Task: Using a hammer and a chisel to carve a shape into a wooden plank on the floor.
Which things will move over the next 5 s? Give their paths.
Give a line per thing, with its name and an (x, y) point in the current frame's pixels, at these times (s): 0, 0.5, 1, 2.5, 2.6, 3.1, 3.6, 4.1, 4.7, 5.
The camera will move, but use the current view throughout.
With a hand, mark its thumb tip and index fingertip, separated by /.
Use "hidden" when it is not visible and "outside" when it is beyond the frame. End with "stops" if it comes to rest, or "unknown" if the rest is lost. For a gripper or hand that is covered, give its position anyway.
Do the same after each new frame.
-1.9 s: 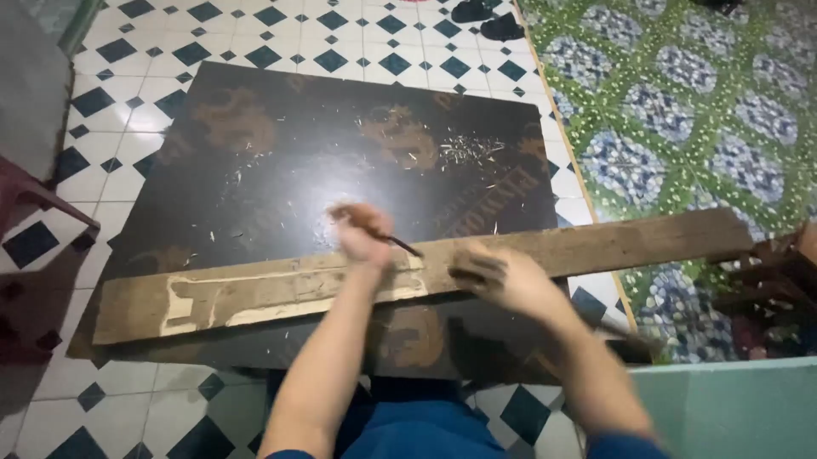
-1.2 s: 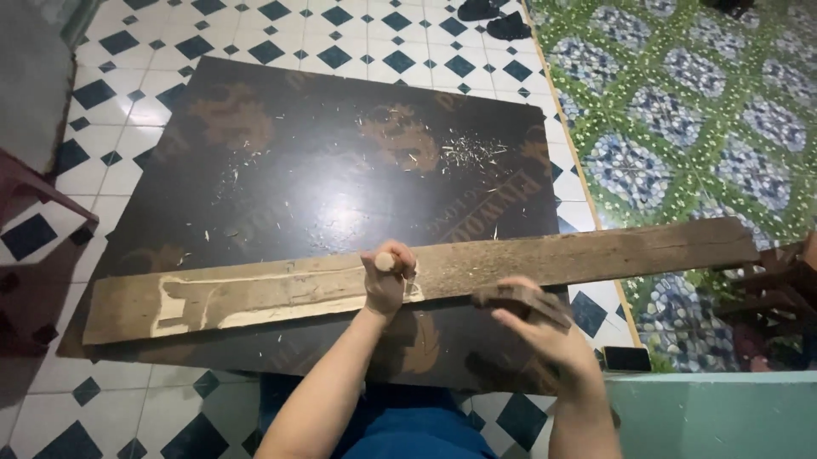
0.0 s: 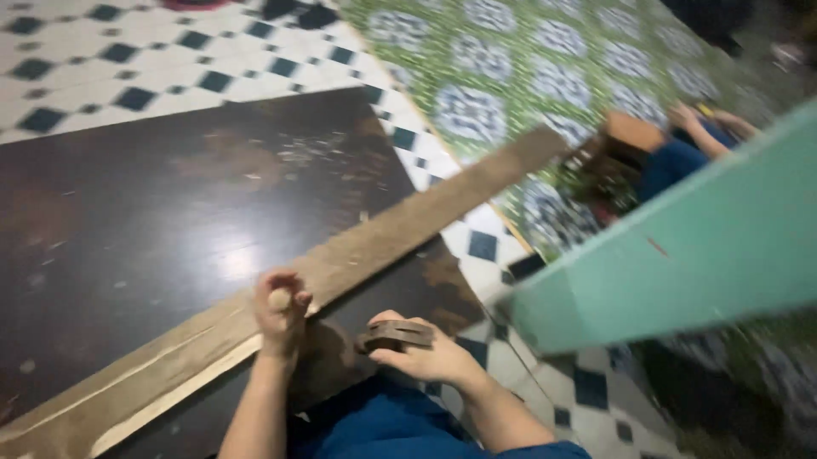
claw hammer with dark handle: (398, 335) (359, 326) (354, 306) (450, 272) (456, 271) (452, 264) (463, 256) (410, 220) (395, 195) (366, 200)
chisel with wooden handle: (282, 302) (294, 295) (311, 285) (353, 283) (363, 278) (361, 272) (358, 272) (341, 257) (324, 251) (315, 249)
left hand: (305, 293)/(292, 278) (322, 287)/(307, 278) (335, 275)/(323, 272) (371, 280)/(374, 267) (378, 283)/(385, 266) (385, 271)/(382, 258) (380, 268)/(378, 260) (366, 255)/(359, 245) (341, 248)/(332, 244) (331, 244)/(323, 244)
right hand: (373, 353)/(371, 328) (332, 351)/(318, 307) (330, 324)/(326, 290) (427, 283)/(428, 251) (430, 281)/(433, 249) (429, 276)/(435, 243) (442, 260)/(445, 271) (388, 244)/(385, 224) (372, 223)/(365, 193) (314, 251)/(309, 224)

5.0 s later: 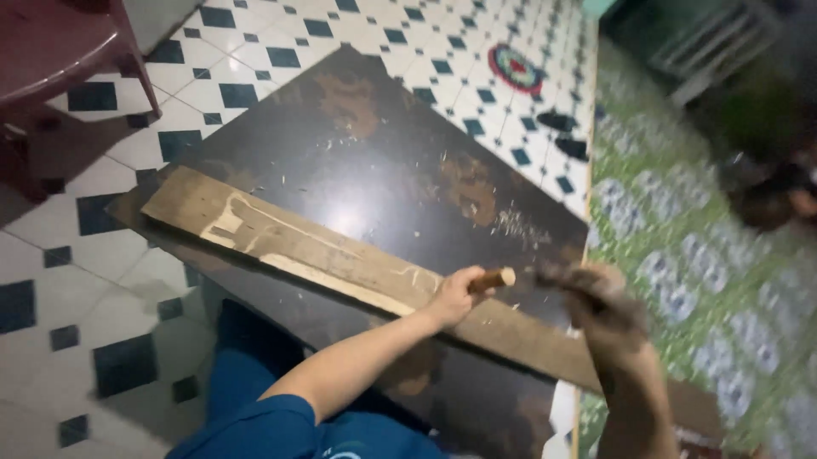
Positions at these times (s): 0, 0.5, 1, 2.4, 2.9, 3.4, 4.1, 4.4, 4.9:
claw hammer with dark handle: (590, 296) (546, 270) (556, 269) (553, 286) (502, 271) (537, 290) (556, 311) (544, 300) (549, 294)
chisel with wooden handle: (480, 283) (464, 276) (469, 273) (425, 272) (436, 282) (412, 234) (466, 295) (470, 283) (470, 268)
left hand: (496, 292)/(487, 286) (480, 287)/(470, 281) (486, 288)/(480, 281) (446, 282)/(439, 266) (454, 288)/(441, 285) (422, 235)/(421, 232) (481, 311)/(480, 295) (486, 304)/(482, 287) (480, 284)/(479, 266)
right hand: (518, 289)/(525, 269) (525, 274)/(515, 275) (529, 268)/(535, 259) (522, 289)/(528, 262) (476, 273)/(489, 251) (498, 301)/(503, 265) (522, 312)/(532, 276) (511, 293)/(528, 275) (514, 291)/(527, 270)

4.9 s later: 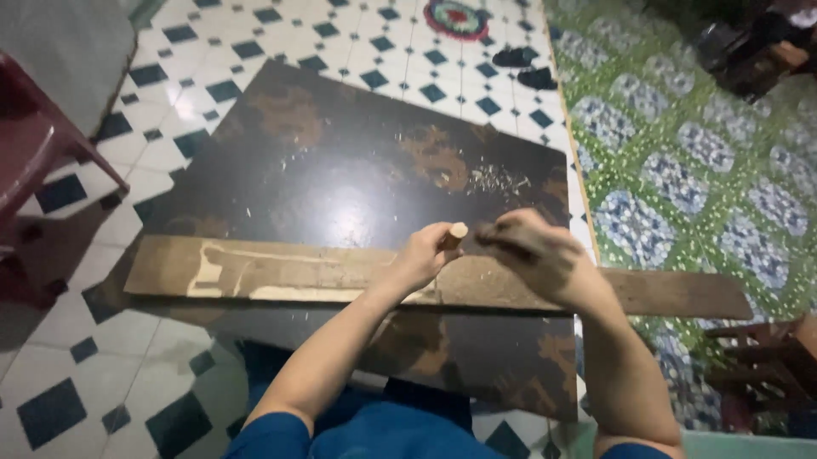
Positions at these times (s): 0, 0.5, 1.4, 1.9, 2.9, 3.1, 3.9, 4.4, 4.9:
claw hammer with dark handle: (521, 244) (530, 261) (502, 227) (528, 314) (541, 349) (509, 313) (548, 320) (542, 312) (495, 283)
chisel with wooden handle: (449, 240) (444, 240) (451, 243) (391, 234) (437, 282) (441, 271) (446, 278) (447, 269) (438, 267)
left hand: (464, 252)/(458, 235) (465, 249)/(443, 244) (472, 258)/(454, 247) (405, 234)/(404, 239) (464, 278)/(451, 289) (470, 270)/(458, 279) (486, 285)/(465, 288) (466, 265)/(458, 278) (481, 275)/(469, 280)
right hand: (486, 252)/(493, 227) (497, 271)/(502, 238) (477, 243)/(484, 230) (501, 316)/(500, 298) (512, 347)/(533, 313) (481, 310)/(498, 283) (518, 317)/(531, 295) (507, 310)/(521, 284) (451, 269)/(468, 268)

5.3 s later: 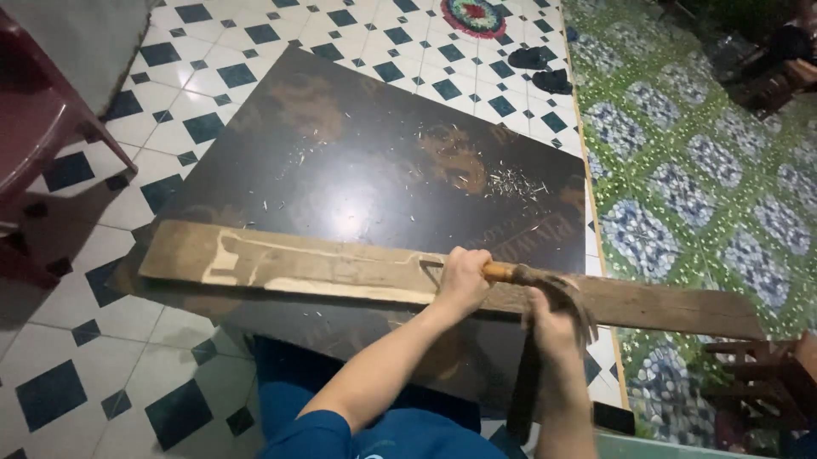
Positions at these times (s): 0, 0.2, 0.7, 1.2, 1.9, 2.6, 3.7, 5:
claw hammer with dark handle: (551, 300) (582, 311) (548, 323) (500, 265) (420, 270) (514, 288) (509, 353) (557, 385)
chisel with wooden handle: (475, 268) (469, 267) (371, 256) (389, 264) (404, 275) (418, 285) (449, 290) (449, 294)
left hand: (495, 276)/(484, 275) (491, 273)/(479, 272) (394, 245)/(387, 259) (428, 255)/(413, 268) (414, 244)/(409, 255) (450, 274)/(442, 286) (471, 289)/(455, 302) (471, 296)/(455, 307)
right hand: (524, 277)/(524, 304) (575, 267)/(554, 303) (520, 326)/(528, 309) (462, 280)/(457, 250) (413, 280)/(413, 265) (478, 294)/(473, 271) (488, 353)/(499, 324) (529, 384)/(552, 348)

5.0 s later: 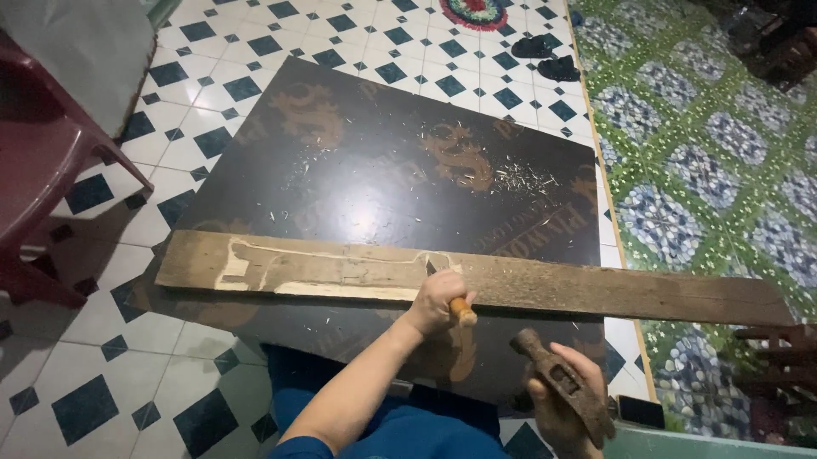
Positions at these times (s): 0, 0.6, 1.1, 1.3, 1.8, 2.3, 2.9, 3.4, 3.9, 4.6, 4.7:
claw hammer with dark handle: (562, 380) (518, 347) (539, 336) (534, 313) (431, 226) (509, 267) (535, 314) (532, 292) (575, 314) (581, 275) (539, 275)
chisel with wooden handle: (451, 293) (390, 260) (395, 254) (406, 259) (391, 259) (384, 246) (400, 239) (445, 269) (462, 271) (462, 259) (462, 258)
left hand: (473, 294)/(457, 306) (417, 253)/(412, 242) (427, 245)/(422, 257) (433, 246)/(426, 259) (431, 251)/(426, 250) (404, 235)/(396, 245) (423, 230)/(414, 243) (462, 263)/(454, 270) (497, 272)/(476, 276) (484, 256)/(469, 265) (484, 254)/(468, 262)
right hand: (533, 381)/(556, 343) (492, 346)/(500, 325) (507, 334)/(511, 318) (490, 312)/(494, 278) (399, 236)/(407, 209) (476, 284)/(493, 261) (500, 320)/(504, 298) (493, 297)/(499, 265) (534, 309)/(542, 273) (534, 261)/(543, 290) (509, 264)/(515, 278)

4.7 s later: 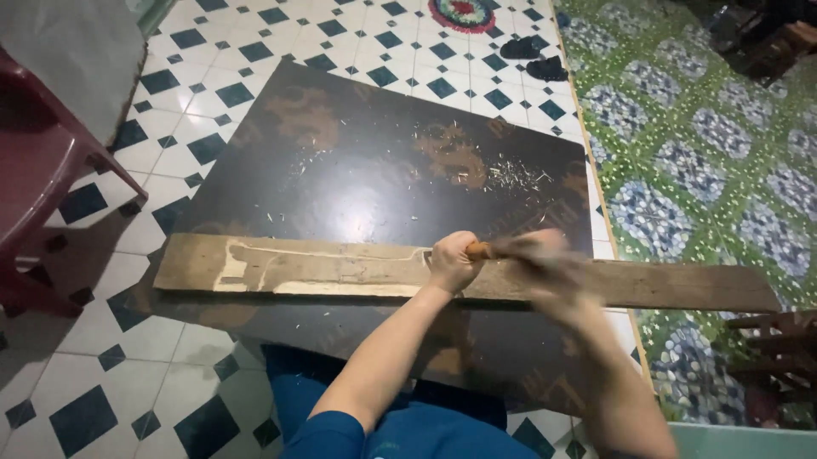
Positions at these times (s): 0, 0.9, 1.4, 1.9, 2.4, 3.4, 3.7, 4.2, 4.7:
claw hammer with dark handle: (543, 261) (537, 294) (524, 262) (500, 243) (524, 272) (471, 229) (491, 211) (455, 268) (522, 274)
chisel with wooden handle: (465, 252) (403, 228) (432, 245) (432, 246) (397, 225) (416, 233) (419, 235) (399, 218) (414, 210)
left hand: (486, 248)/(470, 256) (426, 210)/(417, 233) (448, 235)/(438, 247) (443, 230)/(436, 249) (414, 206)/(406, 223) (447, 229)/(433, 229) (432, 233)/(424, 235) (426, 216)/(415, 219) (433, 211)/(429, 200)
right hand: (513, 252)/(520, 266) (508, 304)/(508, 274) (480, 266)/(481, 224) (452, 246)/(464, 213) (493, 285)/(496, 255) (441, 237)/(449, 206) (455, 211)/(461, 202) (431, 280)/(433, 258) (491, 287)/(494, 260)

